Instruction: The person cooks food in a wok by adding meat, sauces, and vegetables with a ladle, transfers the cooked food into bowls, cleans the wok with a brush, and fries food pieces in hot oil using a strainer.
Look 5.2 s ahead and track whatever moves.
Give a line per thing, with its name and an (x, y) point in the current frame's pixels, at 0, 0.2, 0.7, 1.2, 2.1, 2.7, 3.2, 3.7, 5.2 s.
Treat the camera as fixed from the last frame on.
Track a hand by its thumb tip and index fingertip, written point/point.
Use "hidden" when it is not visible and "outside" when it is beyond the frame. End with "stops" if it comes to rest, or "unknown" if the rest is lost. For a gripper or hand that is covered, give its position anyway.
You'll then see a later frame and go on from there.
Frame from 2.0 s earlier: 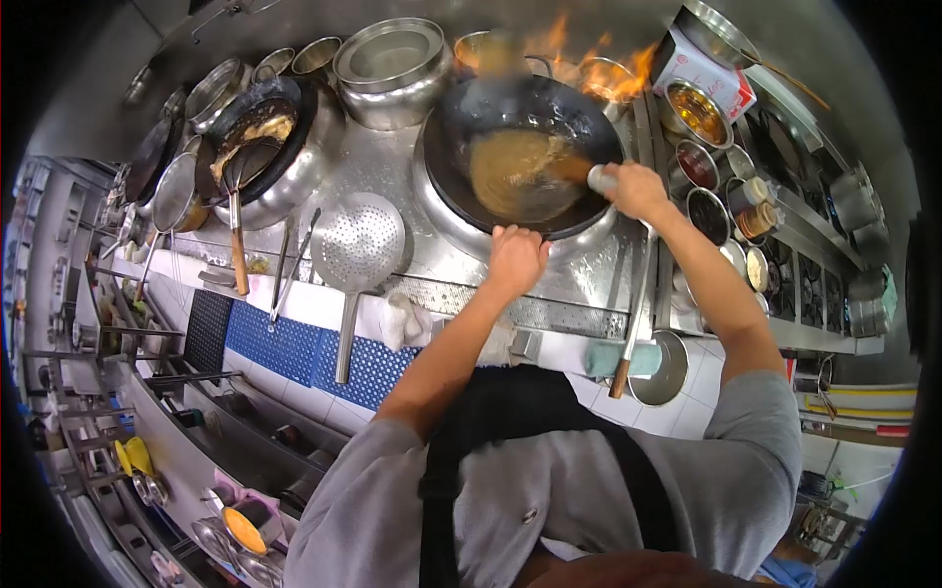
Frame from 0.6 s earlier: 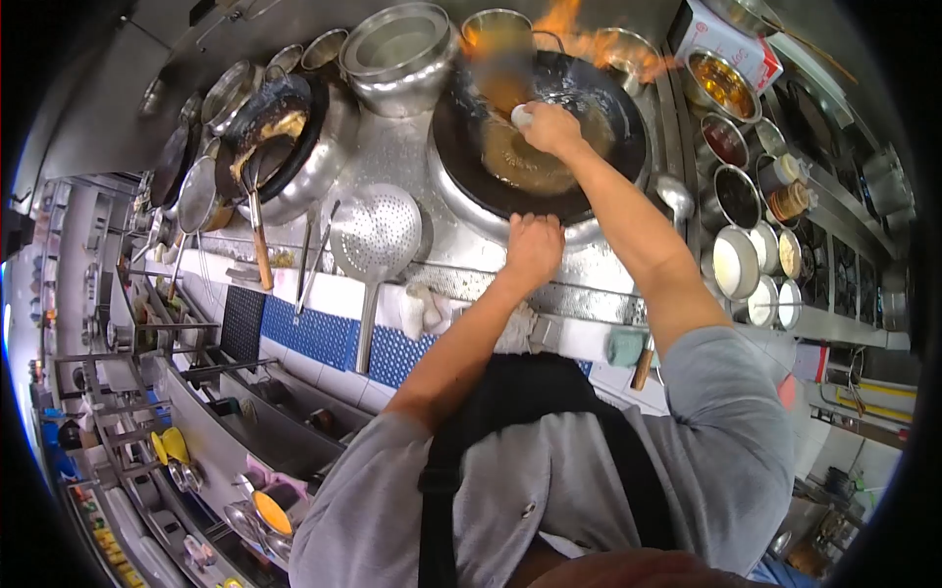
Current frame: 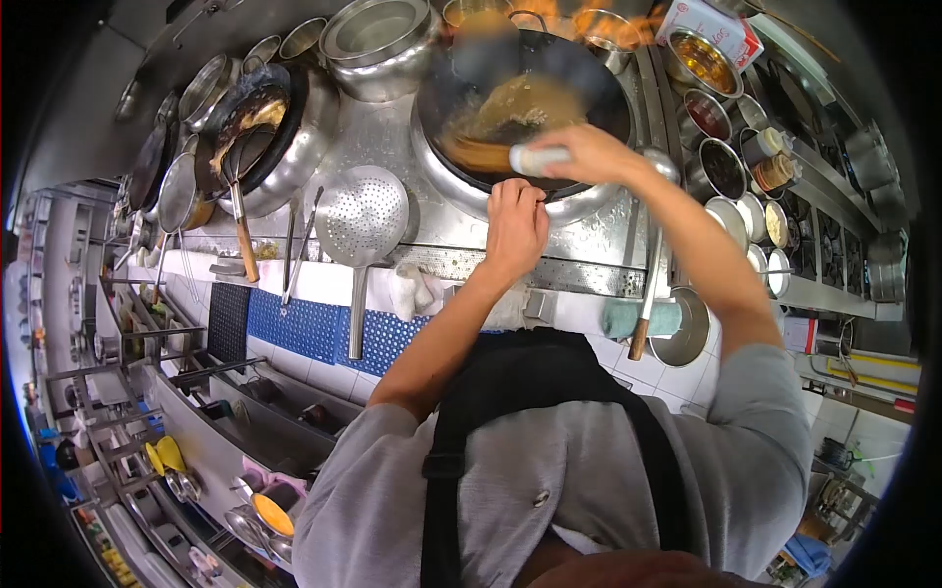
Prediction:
black wok: (524, 116) (523, 113) (525, 114) (525, 109) (416, 42) (519, 104) (524, 106) stops
bamboo wok brush: (505, 156) (609, 106) (518, 95) (701, 178) (662, 206) outside (478, 111) (481, 140) (621, 267)
left hand: (544, 207)/(542, 196) (546, 211)/(539, 201) (554, 211)/(539, 217) (544, 206)/(521, 215) (452, 107)/(452, 129) (539, 210)/(526, 212) (547, 204)/(533, 205) (543, 203)/(533, 207) (425, 567)/(422, 557)
right hand: (549, 164)/(537, 145) (617, 120)/(612, 109) (549, 112)/(555, 84) (706, 249)/(715, 225) (678, 252)/(684, 237) outside (513, 134)/(508, 108) (523, 160)/(514, 132) (605, 274)/(617, 264)

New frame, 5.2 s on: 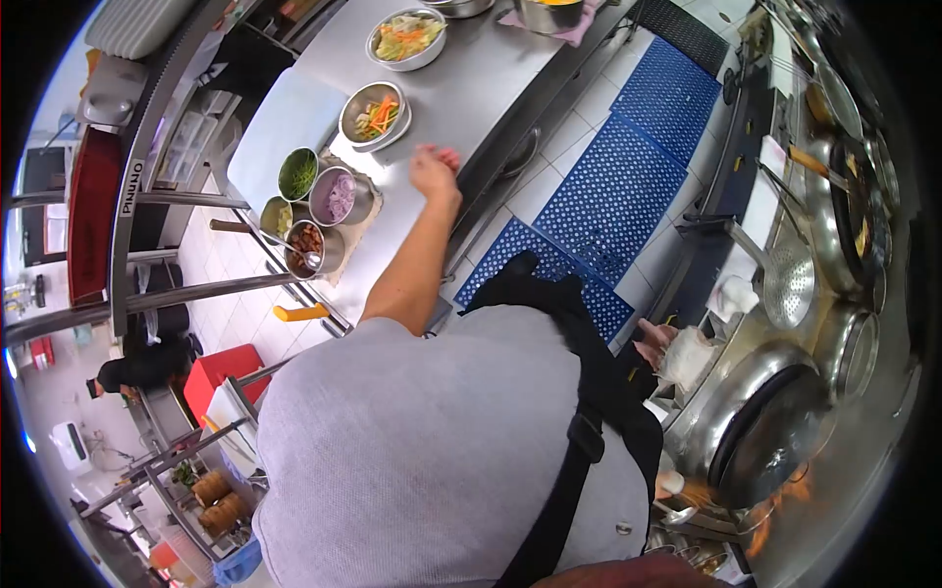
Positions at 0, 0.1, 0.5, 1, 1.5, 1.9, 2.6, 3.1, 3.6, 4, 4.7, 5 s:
long steel ladle: hidden hidden hidden hidden (679, 582) outside (723, 559) (739, 501) (662, 579) (653, 574) (662, 580) (709, 548)
small steel bowl: (372, 115) (372, 115) (369, 114) (608, 114) (794, 364) (801, 429) (789, 455) (787, 463) (787, 434) (816, 412) (704, 149) (596, 78)
sliced mixed vegetables: (377, 118) (377, 118) (375, 118) (605, 114) (788, 350) (795, 405) (785, 425) (755, 441) stops
left hand: (423, 144)/(438, 145) (388, 144)/(405, 143) (369, 134)/(376, 136) (576, 145)/(583, 153) (775, 360)/(769, 358) (792, 416)/(786, 414) (786, 441)/(782, 437) (782, 445)/(783, 442) (789, 417)/(789, 413) (804, 401)/(801, 397) (686, 170)/(682, 173) (591, 102)/(594, 107)
right hand: (677, 466)/(674, 474) (668, 448)/(665, 455) (654, 443)/(647, 449) (651, 512)/(644, 513) (658, 560)/(658, 559) (672, 577)/(671, 576) (691, 555)/(700, 553) (700, 499)/(713, 503) (640, 563)/(644, 571) (637, 567)/(638, 570) outside/(653, 584) (690, 562)/(699, 548)

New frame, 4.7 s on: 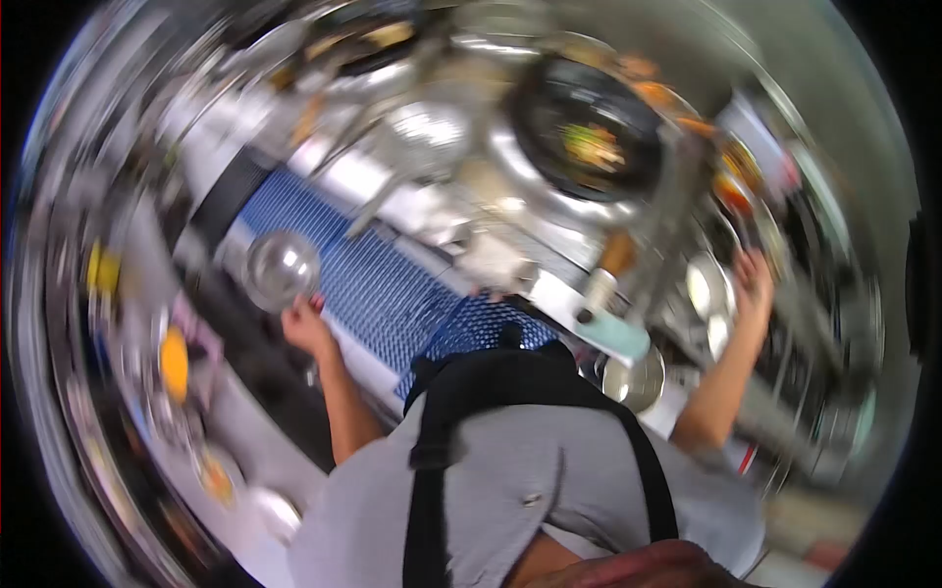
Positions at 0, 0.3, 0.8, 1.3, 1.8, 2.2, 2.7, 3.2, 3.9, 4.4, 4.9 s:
long steel ladle: (743, 235) (705, 189) (602, 166) (587, 138) stops
small steel bowl: (283, 270) (239, 355) (214, 423) stops
wire mesh strainer with wooden handle: (351, 50) (351, 50) (351, 50) (351, 50) (337, 43) (363, 22) (349, 33) (353, 29) (359, 31) (354, 35) (340, 34)
batch of golden fried food pieces: (365, 38) (365, 38) (365, 38) (365, 38) (365, 38) (365, 38) (346, 54) (349, 55) (355, 56) (348, 52) (340, 51)
left hand: (298, 293)/(303, 296) (257, 366)/(260, 364) (226, 427)/(237, 411) (240, 314)/(248, 313) (286, 335)/(290, 337) (313, 374)/(312, 378) (311, 372)/(307, 373) (304, 369)/(302, 372) (299, 355)/(302, 359) stops
right hand: (752, 254)/(746, 249) (715, 222)/(699, 211) (593, 205)/(600, 176) (301, 123)/(339, 100) (339, 70)/(348, 65) (388, 36)/(391, 40) (362, 57)/(364, 62) (388, 50)/(389, 50) (404, 40)/(404, 42) (363, 50)/(365, 53) (347, 63)/(349, 65)

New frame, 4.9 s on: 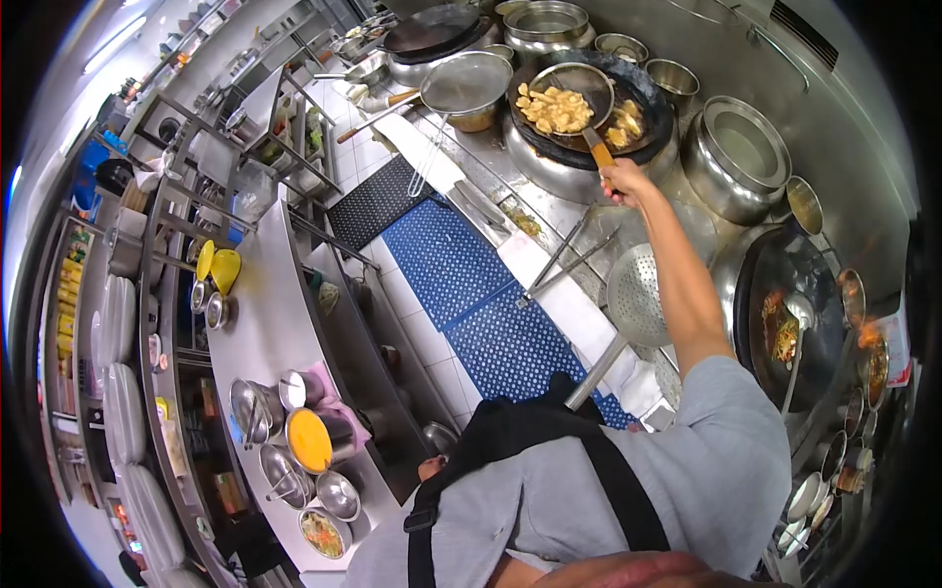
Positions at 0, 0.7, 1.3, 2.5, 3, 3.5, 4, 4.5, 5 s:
wire mesh strainer with wooden handle: (570, 98) (573, 98) (577, 113) (585, 108) (593, 115) (575, 112) (676, 150) (688, 276) (695, 254)
perforated steel skimmer: (645, 295) (645, 295) (645, 295) (645, 295) (645, 295) (645, 295) (645, 295) (660, 282) (651, 282)
batch of golden fried food pieces: (555, 109) (559, 109) (570, 113) (579, 116) (578, 121) (572, 115) (681, 150) (675, 285) (650, 283)
left hand: (446, 453)/(445, 454) (450, 455)/(445, 456) (439, 442)/(446, 448) (444, 452)/(445, 456) (449, 453)/(450, 457) (447, 447)/(446, 452) (546, 378)/(552, 380) (609, 362)/(606, 365) (595, 365)/(592, 366)
right hand: (600, 170)/(601, 174) (619, 170)/(618, 169) (609, 159)/(609, 163) (631, 169)/(627, 166) (629, 172)/(629, 174) (608, 173)/(607, 175) (689, 322)/(695, 307) (654, 426)/(672, 411) (680, 428)/(703, 405)

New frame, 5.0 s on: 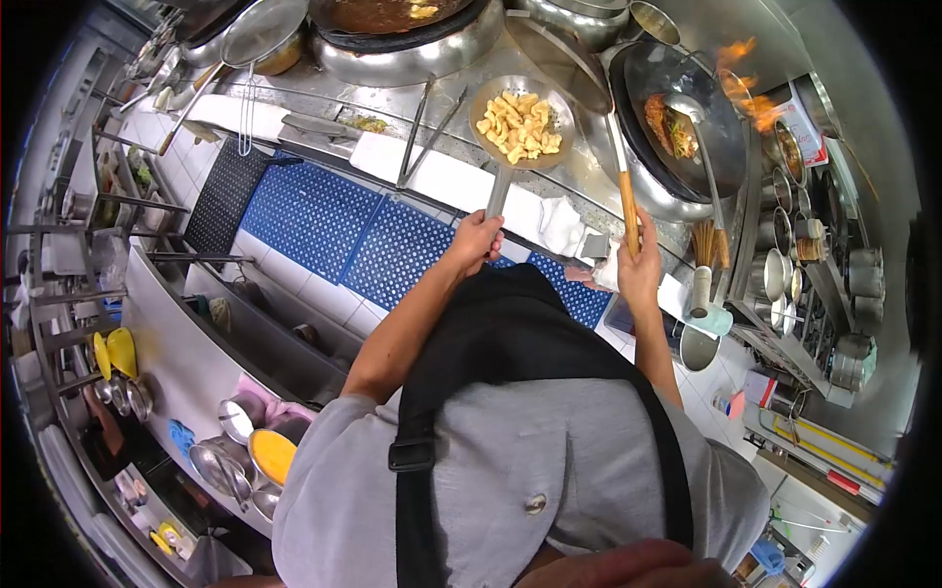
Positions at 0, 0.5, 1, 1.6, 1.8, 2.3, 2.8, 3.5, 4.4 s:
wire mesh strainer with wooden handle: (559, 62) outside outside (367, 16) outside outside outside outside outside
small batch of fried chunks: outside outside outside (379, 19) (390, 1) (397, 10) (397, 10) (397, 10) (386, 3)
left hand: (503, 218)/(501, 222) (435, 238)/(443, 252) (427, 421)/(435, 424) (429, 405)/(438, 410) (411, 398)/(417, 400) (412, 391)/(417, 394) (411, 389)/(416, 392) (458, 216)/(463, 220) (417, 384)/(414, 384)
right hand: (626, 238)/(637, 205) (554, 34)/(562, 10) outside (503, 4)/outside outside outside (466, 16)/outside (470, 78)/(470, 47) (466, 16)/(462, 21)

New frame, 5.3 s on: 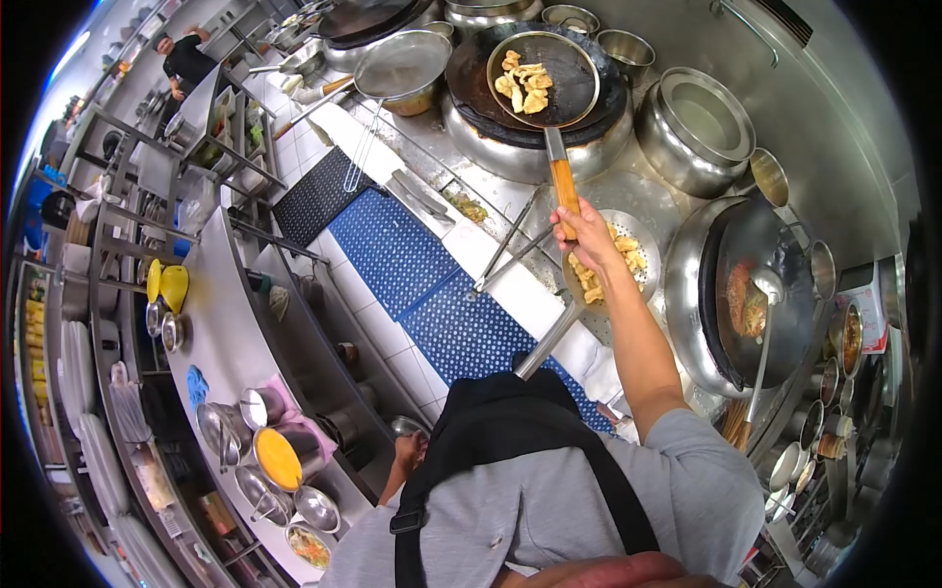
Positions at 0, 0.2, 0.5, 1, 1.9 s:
wire mesh strainer with wooden handle: (543, 79) (544, 84) (519, 67) (378, 37) (397, 66)
small batch of fried chunks: (523, 84) (524, 88) (509, 77) (374, 49) (384, 72)
left hand: (421, 429)/(423, 435) (419, 417)/(421, 420) (416, 426)/(418, 429) (442, 479)/(435, 477) (409, 389)/(412, 389)
right hand: (559, 208)/(559, 200) (559, 199)/(561, 196) (536, 160)/(539, 162) (407, 97)/(408, 99) (481, 402)/(466, 402)

